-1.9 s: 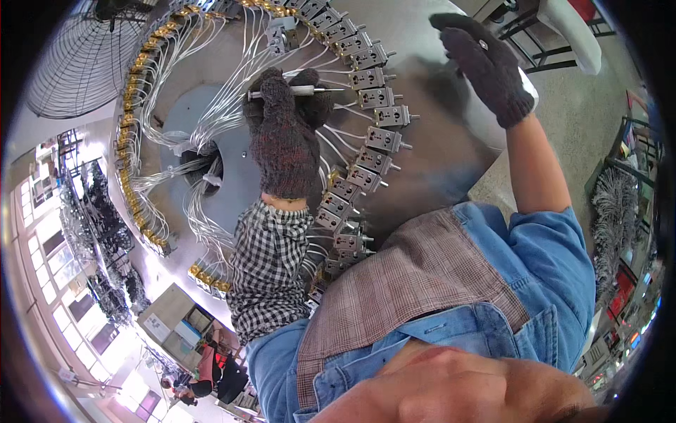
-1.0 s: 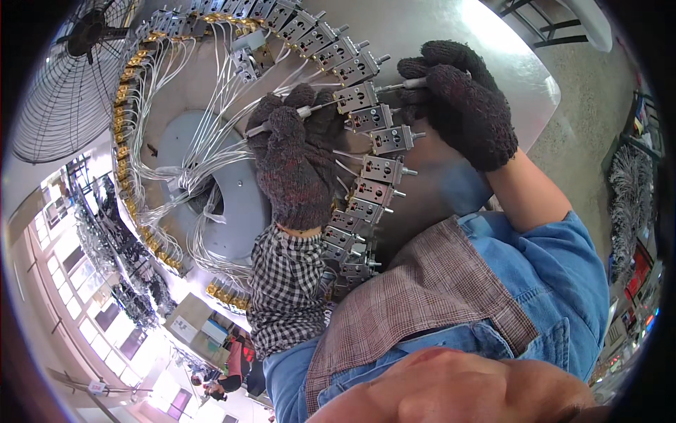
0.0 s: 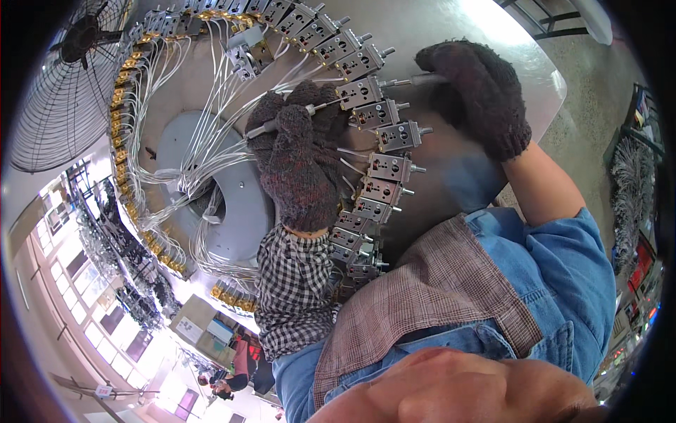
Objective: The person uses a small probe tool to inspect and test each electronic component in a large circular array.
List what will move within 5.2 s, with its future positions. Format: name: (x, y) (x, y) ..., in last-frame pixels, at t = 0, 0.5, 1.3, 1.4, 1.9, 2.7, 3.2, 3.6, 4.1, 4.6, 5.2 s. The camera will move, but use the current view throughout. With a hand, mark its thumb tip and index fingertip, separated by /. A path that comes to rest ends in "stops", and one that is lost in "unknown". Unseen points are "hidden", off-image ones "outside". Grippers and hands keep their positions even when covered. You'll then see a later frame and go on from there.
left hand: (288, 117)/(275, 96) (293, 110)/(286, 93) (282, 116)/(283, 92) (282, 114)/(284, 90) (290, 111)/(287, 93) (288, 115)/(294, 96) (285, 106)/(288, 92) (287, 113)/(279, 92) (291, 111)/(289, 90) stops
right hand: (440, 68)/(430, 43) (444, 48)/(421, 52) (445, 64)/(426, 48) (444, 59)/(426, 36) (436, 68)/(425, 55) (449, 61)/(422, 40) (442, 42)/(418, 49) (460, 50)/(431, 38) (452, 67)/(433, 34) (440, 61)/(419, 50) (448, 61)/(427, 43)

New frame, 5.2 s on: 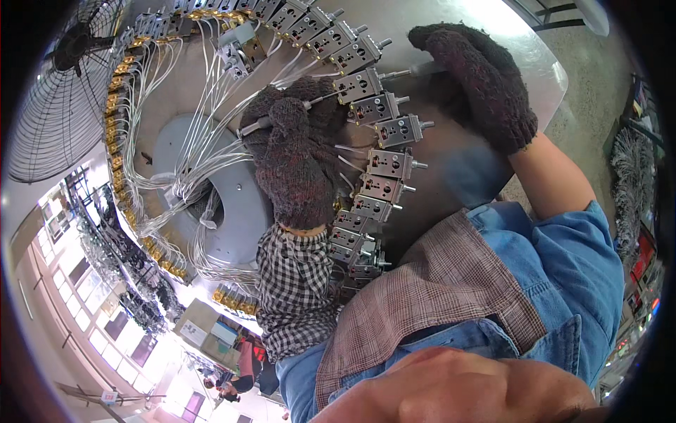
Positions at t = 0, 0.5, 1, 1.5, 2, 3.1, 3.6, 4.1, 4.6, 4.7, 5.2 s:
slim probe screwdriver with metal end cap: (292, 112) (293, 111) (292, 112) (293, 111) (293, 112) (302, 129) (305, 129) (300, 129) stops
gray-handled screwdriver: (420, 69) (421, 67) (421, 69) (422, 67) (421, 68) (445, 94) (436, 97) (426, 98) (434, 96) (432, 95) (425, 95)
left hand: (287, 108)/(281, 88) (281, 106)/(281, 89) (285, 111)/(280, 88) (276, 110)/(277, 90) (273, 109)/(270, 90) (283, 131)/(277, 109) (291, 130)/(286, 107) (290, 130)/(283, 106) (285, 128)/(285, 104) (284, 126)/(283, 103) (285, 123)/(280, 101)
right hand: (444, 53)/(423, 36) (442, 37)/(418, 40) (441, 41)/(414, 31) (440, 40)/(418, 20) (444, 37)/(420, 31) (472, 83)/(453, 52) (459, 81)/(438, 55) (449, 82)/(426, 62) (458, 83)/(434, 60) (456, 82)/(433, 59) (445, 85)/(423, 59)

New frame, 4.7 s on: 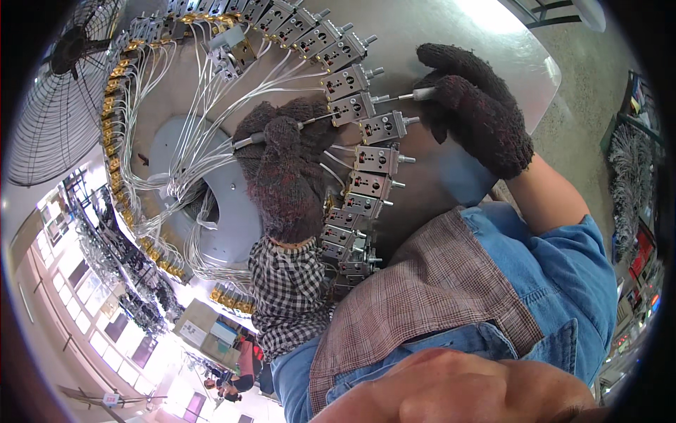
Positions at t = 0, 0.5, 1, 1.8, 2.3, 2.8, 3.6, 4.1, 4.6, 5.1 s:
right hand: (446, 81)/(424, 57) (434, 84)/(413, 58) (437, 78)/(413, 61) (440, 86)/(414, 77) (442, 85)/(415, 77) (446, 86)/(415, 70) (442, 64)/(412, 57) (436, 60)/(407, 63) (437, 74)/(413, 59) (435, 68)/(412, 65)

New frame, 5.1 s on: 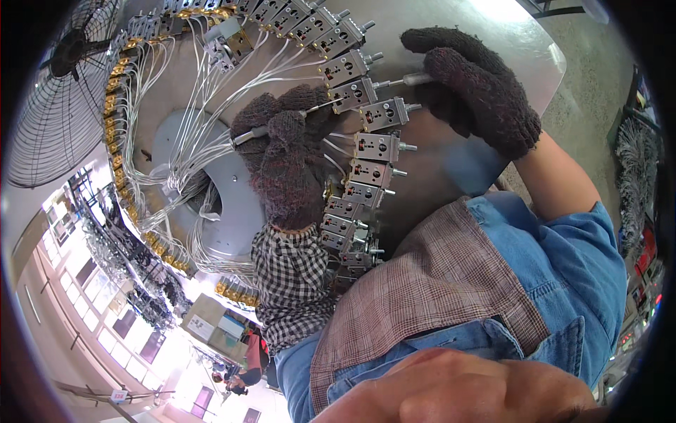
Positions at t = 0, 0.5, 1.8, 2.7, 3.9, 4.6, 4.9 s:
slim probe screwdriver with metal end cap: (288, 119) (285, 119) (286, 121) (304, 137) (312, 134) stops
gray-handled screwdriver: (415, 79) (415, 77) (415, 78) (451, 101) (445, 96) stops
left hand: (273, 129)/(261, 97) (277, 125)/(271, 95) (274, 127)/(262, 98) (287, 132)/(292, 112) (302, 133)/(304, 112) (331, 123)/(337, 110) (309, 131)/(308, 111)
right hand: (434, 53)/(411, 51) (431, 49)/(410, 60) (438, 52)/(411, 44) (476, 84)/(453, 57) (463, 74)/(441, 56) (464, 63)/(436, 69) (462, 69)/(437, 58)

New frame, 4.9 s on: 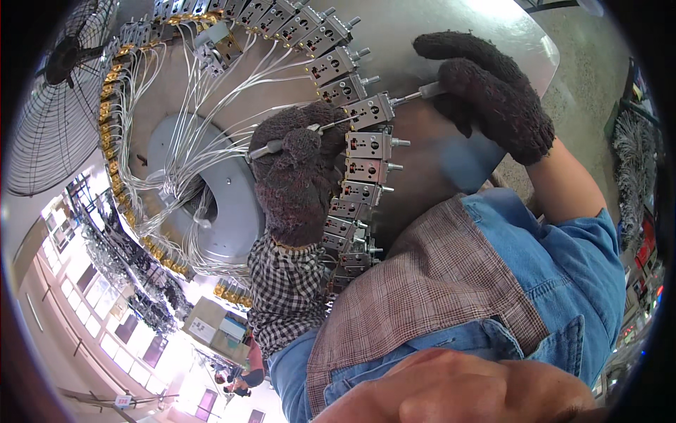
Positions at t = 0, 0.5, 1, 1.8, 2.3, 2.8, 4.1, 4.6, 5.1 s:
slim probe screwdriver with metal end cap: (302, 135) (306, 132) (304, 134) (308, 134) (306, 134) (300, 150) (300, 141) (301, 139) (305, 136)
gray-handled screwdriver: (430, 91) (433, 89) (431, 89) (433, 89) (431, 89) (446, 134) (435, 144) stops
left hand: (296, 131)/(296, 111) (290, 132)/(299, 109) (303, 136)/(303, 111) (326, 130)/(318, 107) (296, 134)/(301, 110) (289, 150)/(304, 123) (291, 134)/(306, 115) (299, 130)/(309, 114) (303, 132)/(310, 110)
right hand: (450, 63)/(425, 53) (452, 66)/(426, 52) (448, 61)/(423, 56) (452, 60)/(423, 55) (453, 63)/(428, 47) (479, 131)/(465, 87) (452, 148)/(453, 104) (463, 137)/(444, 114) (464, 126)/(440, 109)

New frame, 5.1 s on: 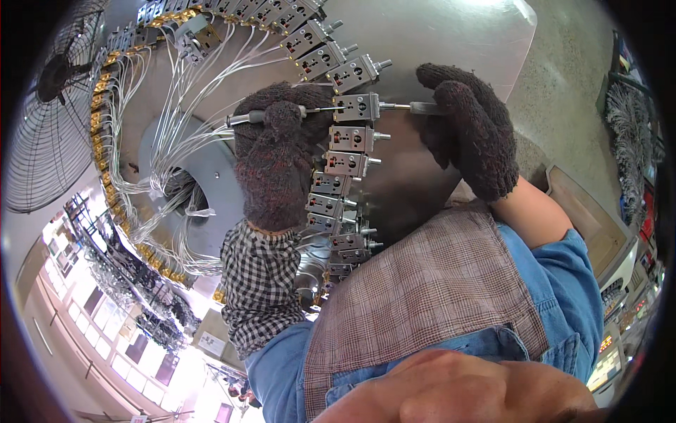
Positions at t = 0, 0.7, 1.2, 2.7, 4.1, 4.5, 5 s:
slim probe screwdriver with metal end cap: (286, 113) (287, 113) (287, 112) (282, 142) stops
gray-handled screwdriver: (423, 108) (423, 107) (424, 108) (413, 143) stops
left hand: (283, 108)/(289, 88) (282, 106)/(285, 88) (277, 107)/(287, 87) (274, 135)/(281, 115) (272, 138)/(280, 114) (274, 136)/(279, 114) (283, 137)/(281, 115)
right hand: (450, 88)/(423, 78) (447, 103)/(427, 86) (451, 92)/(430, 75) (436, 151)/(429, 110) (444, 147)/(433, 109) (439, 153)/(439, 102) (441, 139)/(428, 103)

